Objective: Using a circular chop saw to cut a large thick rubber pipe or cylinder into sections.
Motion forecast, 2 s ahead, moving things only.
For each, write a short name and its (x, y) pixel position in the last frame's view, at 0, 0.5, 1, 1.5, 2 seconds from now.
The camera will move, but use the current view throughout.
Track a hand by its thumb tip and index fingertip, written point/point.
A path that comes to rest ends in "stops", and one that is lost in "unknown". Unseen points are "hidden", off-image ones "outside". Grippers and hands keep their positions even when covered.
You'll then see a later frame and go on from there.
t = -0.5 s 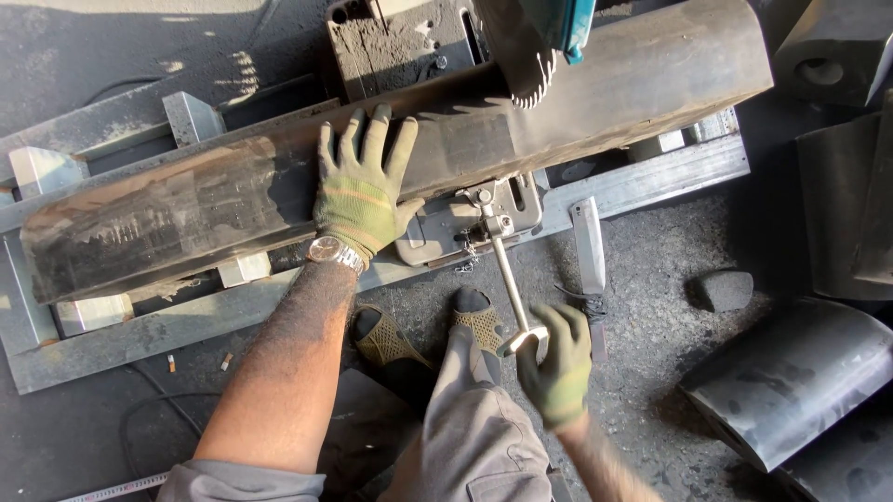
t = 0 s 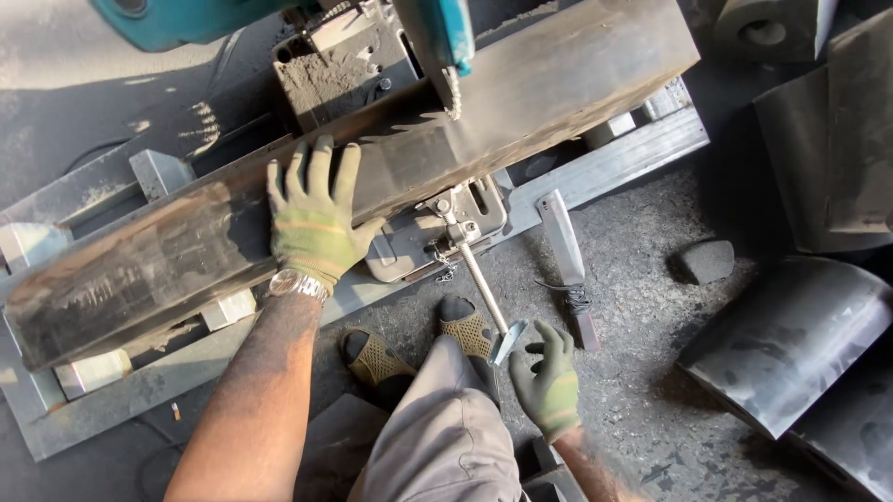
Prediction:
right hand: (509, 350)/(523, 321) (507, 344)/(521, 329) (497, 348)/(518, 322) (497, 353)/(511, 328) (512, 339)/(482, 344)

